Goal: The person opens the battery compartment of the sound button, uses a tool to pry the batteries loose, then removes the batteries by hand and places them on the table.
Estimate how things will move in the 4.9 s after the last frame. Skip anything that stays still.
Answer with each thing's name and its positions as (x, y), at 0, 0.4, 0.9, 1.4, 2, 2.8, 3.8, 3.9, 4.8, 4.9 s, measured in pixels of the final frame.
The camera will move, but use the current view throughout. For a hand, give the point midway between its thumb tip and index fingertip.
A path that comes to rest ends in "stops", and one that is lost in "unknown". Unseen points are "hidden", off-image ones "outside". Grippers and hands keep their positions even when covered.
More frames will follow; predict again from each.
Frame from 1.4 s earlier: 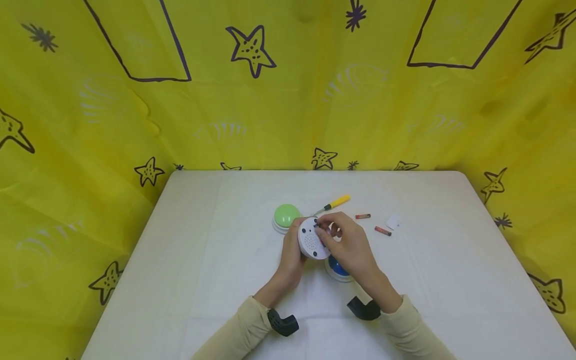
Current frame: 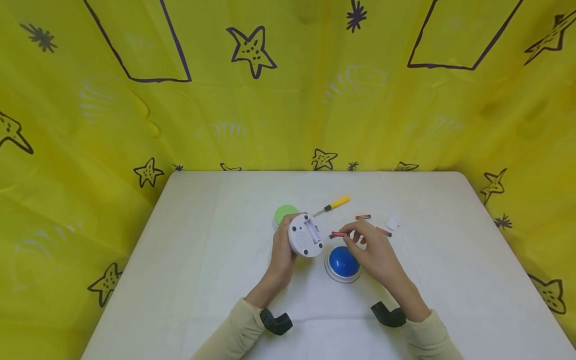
light blue sound button: (306, 236) (304, 234) (303, 232) (303, 236) (299, 241) (301, 252) (288, 252) (285, 251) (273, 247) (273, 247)
red battery: (339, 235) (355, 236) (361, 249) (360, 249) (361, 250) hidden (357, 249) stops
left hand: (302, 215) (299, 217) (299, 217) (305, 223) (314, 235) (316, 254) (300, 253) (297, 251) (288, 243) (288, 243)
right hand: (348, 237) (363, 239) (369, 252) (370, 253) (370, 254) (346, 233) (302, 216) (300, 216) (287, 220) (286, 219)

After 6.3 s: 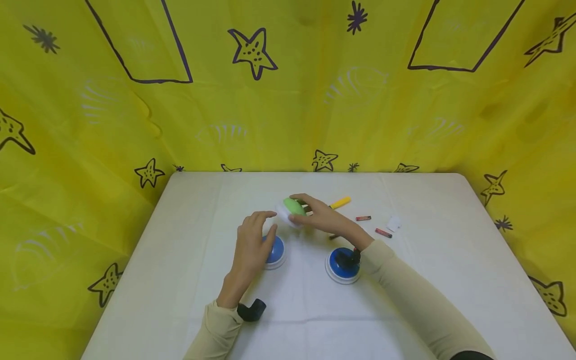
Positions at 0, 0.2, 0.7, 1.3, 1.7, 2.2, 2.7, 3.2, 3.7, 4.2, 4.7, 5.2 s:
green sound button: (292, 211) (295, 210) (301, 212) (309, 219) (313, 222) (317, 224) (319, 226) (320, 227) stops
white battery cover: hidden hidden (294, 212) (301, 219) (304, 221) (304, 221) (305, 224) (304, 226) (306, 230) stops
left hand: (280, 222) (285, 218) (294, 213) (304, 211) (309, 215) (312, 222) (314, 223) (315, 227) stops
right hand: (294, 207) (297, 205) (308, 202) (317, 211) (318, 217) (320, 221) (322, 224) (321, 227) stops

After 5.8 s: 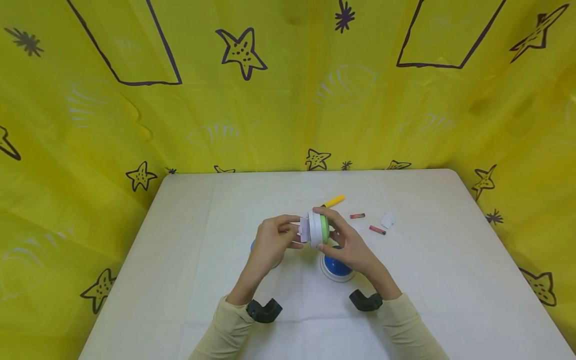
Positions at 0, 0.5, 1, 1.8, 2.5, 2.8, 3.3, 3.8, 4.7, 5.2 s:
green sound button: (319, 228) (327, 227) (337, 226) (341, 229) (349, 229) (353, 230) (356, 231) (361, 231) stops
white battery cover: (304, 230) (304, 229) (306, 231) (311, 239) hidden hidden hidden hidden hidden (310, 243)
yellow-handled screwdriver: (331, 203) (331, 203) (331, 203) (331, 203) (331, 203) (331, 203) (331, 203) (341, 200) (342, 199) (341, 184)
left hand: (304, 226) (303, 226) (303, 229) (311, 236) (311, 236) (313, 234) (327, 213) (340, 205) (341, 200) (340, 187)
right hand: (320, 228) (329, 225) (341, 224) (349, 226) (358, 227) (362, 228) (365, 229) (371, 229) (373, 228) (375, 225)

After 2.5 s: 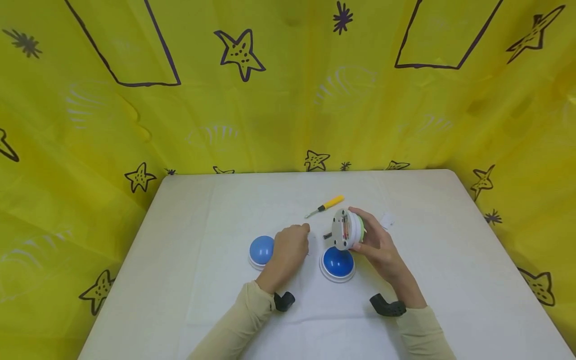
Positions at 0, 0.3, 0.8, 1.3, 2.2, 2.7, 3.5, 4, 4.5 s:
green sound button: (347, 229) (351, 230) (355, 231) (360, 231) (360, 231) (360, 231) (354, 234) (346, 235) (340, 235)
yellow-handled screwdriver: (327, 205) (327, 205) (327, 205) (339, 200) (341, 199) (338, 184) (315, 181) (310, 190) (309, 194)
left hand: (309, 237) (312, 234) (326, 213) (339, 205) (340, 201) (338, 187) (319, 176) (312, 187) (312, 192)
right hand: (357, 227) (360, 227) (364, 229) (370, 229) (372, 227) (374, 225) (368, 227) (359, 228) (352, 227)

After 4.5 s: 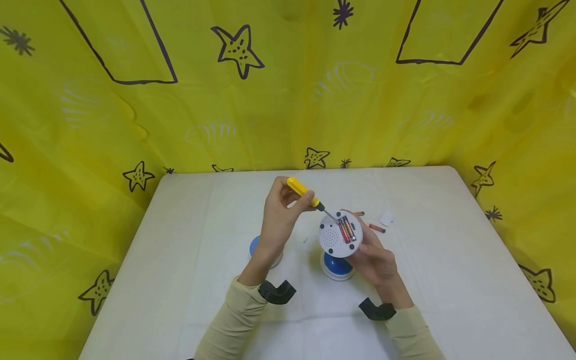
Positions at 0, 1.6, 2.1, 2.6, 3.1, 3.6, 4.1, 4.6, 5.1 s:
green sound button: (340, 234) (333, 237) (332, 237) (331, 236) (330, 236) (330, 235) (328, 234) stops
yellow-handled screwdriver: (310, 197) (302, 196) (297, 198) (297, 201) (297, 202) (295, 198) (295, 197) (301, 205) (314, 231)
left hand: (312, 191) (304, 187) (298, 187) (296, 188) (296, 190) (293, 187) (295, 188) (304, 199) (321, 229)

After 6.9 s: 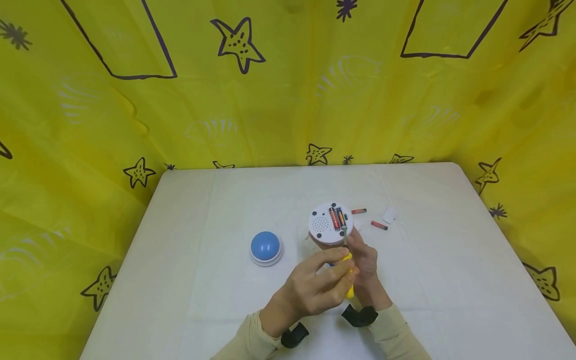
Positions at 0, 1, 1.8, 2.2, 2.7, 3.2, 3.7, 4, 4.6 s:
yellow-handled screwdriver: (347, 262) (347, 265) (352, 267) (352, 268) (347, 273) (301, 239) (258, 211) (246, 203) (252, 207)
left hand: (358, 279) (356, 273) (369, 291) (368, 293) (360, 295) (312, 250) (260, 212) (245, 202) (253, 205)

